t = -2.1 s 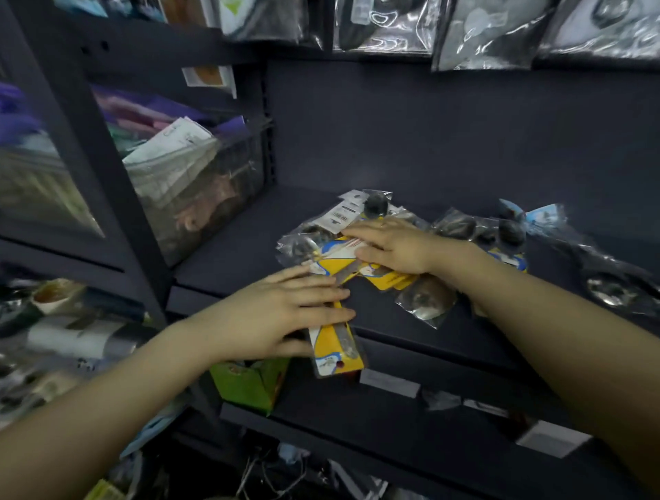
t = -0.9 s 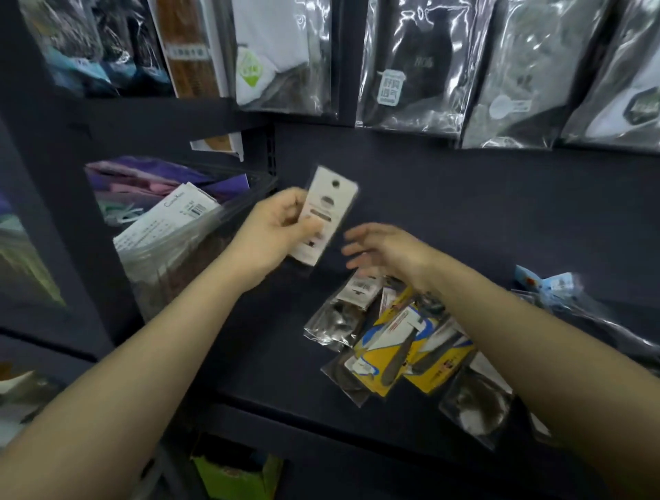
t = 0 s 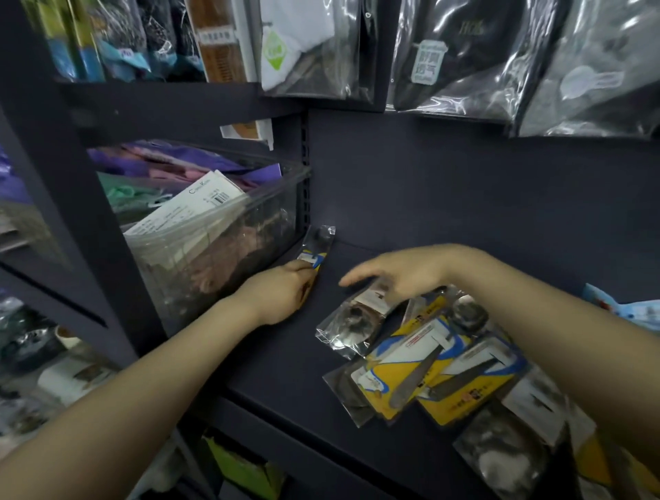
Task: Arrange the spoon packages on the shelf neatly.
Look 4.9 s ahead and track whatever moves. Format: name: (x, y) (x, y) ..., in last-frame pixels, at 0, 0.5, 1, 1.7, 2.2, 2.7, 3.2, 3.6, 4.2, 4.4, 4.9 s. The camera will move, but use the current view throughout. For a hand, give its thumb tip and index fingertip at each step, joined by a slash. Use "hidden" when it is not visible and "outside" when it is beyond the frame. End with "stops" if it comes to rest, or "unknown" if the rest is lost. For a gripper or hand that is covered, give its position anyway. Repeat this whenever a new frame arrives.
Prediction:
yellow carded spoon package: (312, 260) (306, 258) hidden hidden hidden hidden hidden hidden hidden hidden (290, 262)
yellow carded spoon package: hidden hidden (346, 230) (314, 298) (308, 278) (305, 286) (300, 297) stops
yellow carded spoon package: hidden hidden (313, 235) (264, 324) (242, 319) (275, 301) (335, 289) (325, 297) (292, 327) stops
yellow carded spoon package: (359, 318) (339, 305) (313, 236) (264, 296) (236, 289) (266, 288) (274, 313) (273, 308) (234, 312) (235, 312) (222, 344)
yellow carded spoon package: (412, 359) (412, 359) (412, 359) (412, 359) (412, 359) (412, 359) (412, 359) (412, 359) (412, 359) (412, 359) (410, 345)
left hand: (309, 283)/(318, 271) (296, 272)/(305, 249) (327, 252)/(325, 239) (281, 300)/(287, 300) (258, 290)/(262, 285) (287, 287)/(296, 283) (277, 287)/(267, 311) (275, 280)/(273, 304) (263, 353)/(269, 308) (257, 346)/(274, 298) (385, 339)/(387, 329)
right hand: (386, 299)/(338, 287) (361, 305)/(335, 287) (321, 209)/(314, 205) (320, 251)/(323, 260) (330, 260)/(328, 251) (313, 238)/(315, 251) (368, 268)/(368, 263) (346, 231)/(361, 252) (288, 275)/(307, 282) (319, 271)/(314, 270) (458, 300)/(469, 300)

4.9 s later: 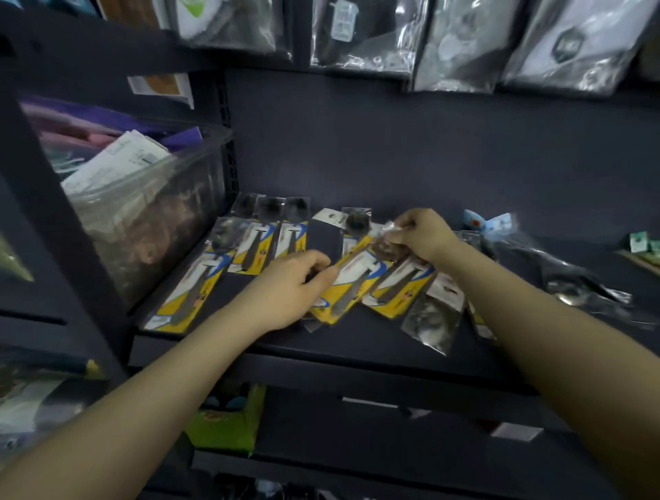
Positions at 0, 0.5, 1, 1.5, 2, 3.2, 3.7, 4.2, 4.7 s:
yellow carded spoon package: (353, 276) (304, 259) (287, 265) (226, 265) (241, 282) (238, 270) stops
yellow carded spoon package: hidden (336, 266) (326, 275) (303, 309) (277, 288) (298, 271) stops
yellow carded spoon package: hidden hidden hidden hidden hidden (337, 191) (315, 287) (324, 234) (306, 237)
yellow carded spoon package: hidden hidden hidden hidden hidden (367, 273) (367, 273) (367, 273) (358, 260)
left hand: (339, 264)/(337, 260) (303, 263)/(297, 261) (279, 266)/(283, 279) (198, 261)/(201, 275) (224, 292)/(232, 288) (303, 311)/(279, 263) (280, 283)/(266, 250) (320, 232)/(313, 229) (304, 239)/(301, 237)
right hand: (384, 234)/(392, 233) (345, 230)/(344, 217) (303, 210)/(305, 202) (298, 246)/(300, 245) (293, 225)/(297, 224) (322, 163)/(323, 162) (322, 243)/(321, 242) (330, 188)/(326, 188) (348, 235)/(369, 212)

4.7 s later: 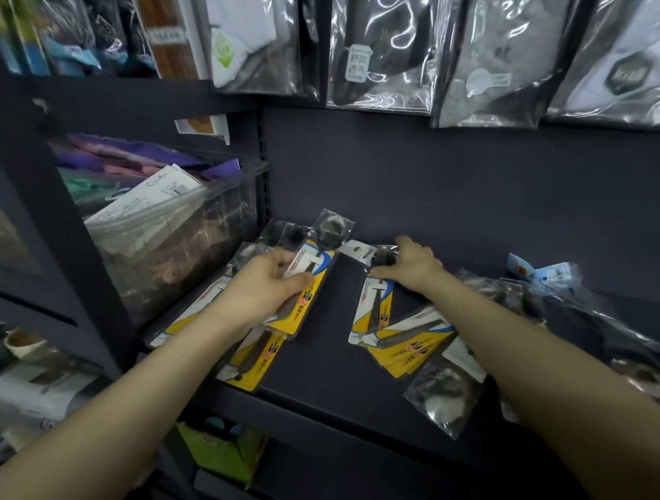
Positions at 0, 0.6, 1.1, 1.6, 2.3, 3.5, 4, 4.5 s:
yellow carded spoon package: (309, 273) (363, 276) (362, 270) (349, 251) stops
yellow carded spoon package: (373, 299) (425, 276) (405, 281) (367, 298) (304, 334) (320, 302) stops
yellow carded spoon package: hidden hidden hidden hidden (411, 279) (413, 267) (474, 269) (423, 266)
yellow carded spoon package: (412, 338) (412, 338) (412, 338) (412, 338) (412, 338) (412, 338) (412, 338) (435, 332)
left hand: (311, 273)/(309, 271) (370, 266)/(361, 250) (367, 319)/(375, 288) (336, 307)/(348, 287) (288, 406)/(321, 319) (342, 340)/(352, 300) (427, 277)/(417, 289) (376, 277)/(374, 260)
right hand: (368, 270)/(396, 247) (442, 225)/(446, 220) (410, 224)/(414, 224) (384, 249)/(385, 245) (337, 260)/(343, 279) (435, 265)/(429, 261) (451, 255)/(447, 231) (504, 301)/(522, 302)

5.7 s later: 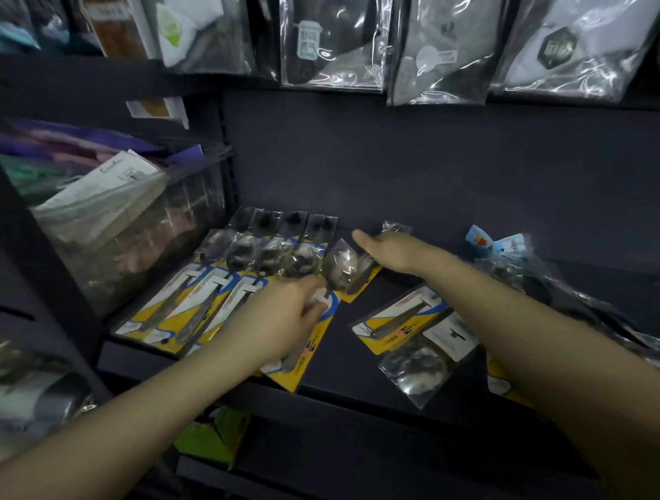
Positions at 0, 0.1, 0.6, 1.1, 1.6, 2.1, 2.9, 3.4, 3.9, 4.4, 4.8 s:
yellow carded spoon package: (369, 266) (364, 264) (353, 249) (345, 238) (347, 233) stops
yellow carded spoon package: (315, 314) (317, 308) (315, 315) (314, 314) (316, 341) stops
yellow carded spoon package: (404, 316) (404, 316) (404, 316) (404, 316) (416, 311) (417, 272) (426, 266) (396, 268) (388, 265) (390, 301) (392, 271)
yellow carded spoon package: (511, 348) (511, 348) (511, 348) (511, 348) (511, 348) (511, 348) (516, 347) (431, 239) (447, 273) (372, 302) (357, 321)
left hand: (328, 295)/(332, 271) (335, 301)/(331, 272) (299, 400)/(328, 306) (299, 386)/(339, 319) (366, 324)/(381, 280) (416, 268)/(405, 265) (416, 263)/(419, 264) (402, 253)/(416, 252) (382, 257)/(377, 243) (366, 302)/(371, 288) (357, 411)/(378, 319)
right hand: (353, 232)/(366, 262) (349, 227)/(363, 269) (371, 266)/(346, 250) (356, 262)/(345, 240) (450, 276)/(477, 264) (475, 202)/(473, 201) (472, 234)/(464, 238) (415, 226)/(416, 224) (449, 248)/(442, 242) (383, 271)/(382, 274) (370, 258)/(377, 260)

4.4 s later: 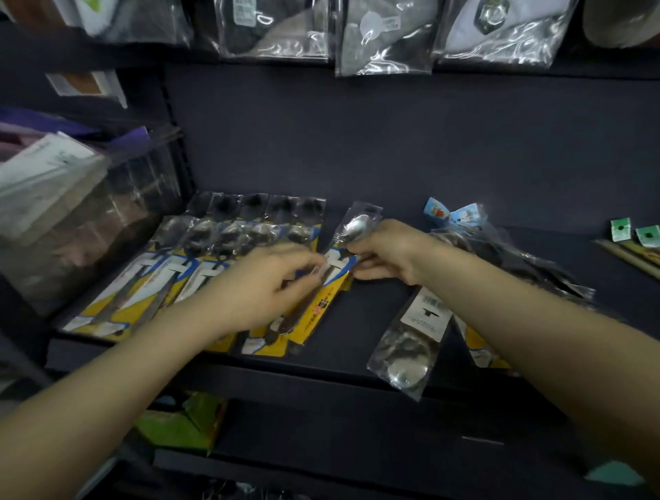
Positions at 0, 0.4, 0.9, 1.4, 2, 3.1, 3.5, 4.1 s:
yellow carded spoon package: (349, 273) (353, 246) (339, 223) (339, 221) (340, 215) stops
yellow carded spoon package: (332, 276) (314, 294) (317, 296) (310, 299) (315, 313) stops
yellow carded spoon package: (416, 338) (416, 338) (416, 338) (416, 338) (416, 338) (409, 248) (445, 202) (373, 245)
yellow carded spoon package: (485, 345) (485, 345) (485, 345) (485, 345) (485, 345) (485, 345) (485, 345) (440, 297)
left hand: (324, 276)/(331, 263) (316, 379)/(338, 292) (319, 366)/(345, 315) (299, 368)/(328, 290) (313, 327)/(342, 279) (420, 227)/(431, 230) (437, 229)/(436, 236) (370, 249)/(366, 255)
right hand: (344, 247)/(343, 250) (332, 236)/(340, 237) (337, 222)/(330, 230) (344, 220)/(355, 237) (393, 266)/(402, 260) (427, 264)/(397, 230) (437, 193)/(432, 186) (432, 234)/(431, 231)

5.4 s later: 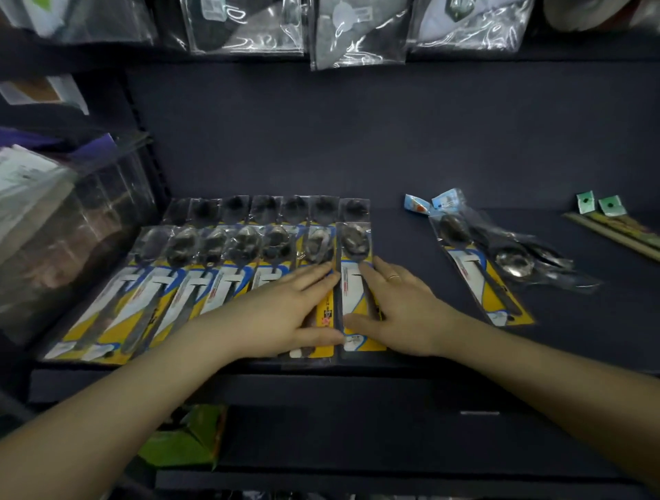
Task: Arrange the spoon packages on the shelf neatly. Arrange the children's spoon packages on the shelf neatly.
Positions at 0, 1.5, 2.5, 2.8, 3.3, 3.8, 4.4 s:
yellow carded spoon package: (316, 289) (329, 265) (329, 265) (329, 265) (329, 265) hidden hidden
yellow carded spoon package: (358, 289) (379, 305) (379, 305) (379, 305) (379, 305) hidden hidden
yellow carded spoon package: (482, 273) (409, 237) (372, 238) (385, 228) stops
clear spoon packages with blue headers: (500, 245) (500, 245) (500, 245) (508, 234) (513, 224) (521, 254) (508, 271)
left hand: (343, 338)/(342, 264) (395, 258)/(391, 242) (392, 312)/(371, 253) (433, 299)/(402, 247) (484, 253)/(492, 206) (511, 254)/(492, 236) (515, 237)/(494, 268)
right hand: (338, 316)/(355, 254) (402, 197)/(410, 202) (372, 251)/(378, 225) (426, 236)/(433, 208) (529, 246)/(522, 238) (534, 248)/(524, 239) (547, 224)/(530, 225)

